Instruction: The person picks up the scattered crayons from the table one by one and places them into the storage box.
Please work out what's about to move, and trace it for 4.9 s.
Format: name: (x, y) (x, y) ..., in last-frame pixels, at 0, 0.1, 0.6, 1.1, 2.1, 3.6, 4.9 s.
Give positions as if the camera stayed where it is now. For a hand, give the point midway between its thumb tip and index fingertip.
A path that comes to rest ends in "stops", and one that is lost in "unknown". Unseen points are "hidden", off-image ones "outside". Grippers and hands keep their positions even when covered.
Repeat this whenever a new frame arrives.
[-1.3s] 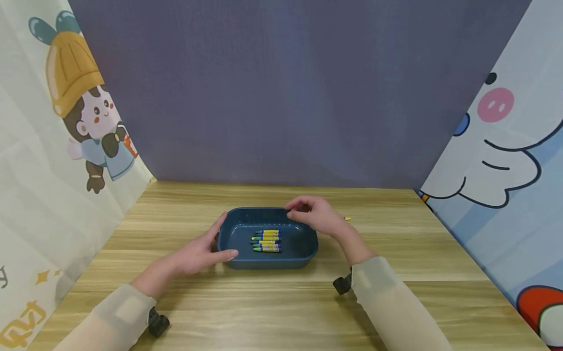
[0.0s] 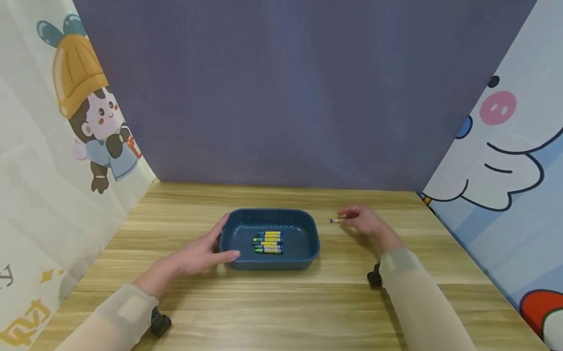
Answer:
yellow crayon: (340, 220) (340, 220) (341, 222) (340, 223) (343, 223) (293, 222) (265, 239)
right hand: (343, 220) (342, 221) (342, 224) (343, 225) (346, 226) (295, 225) (270, 241)

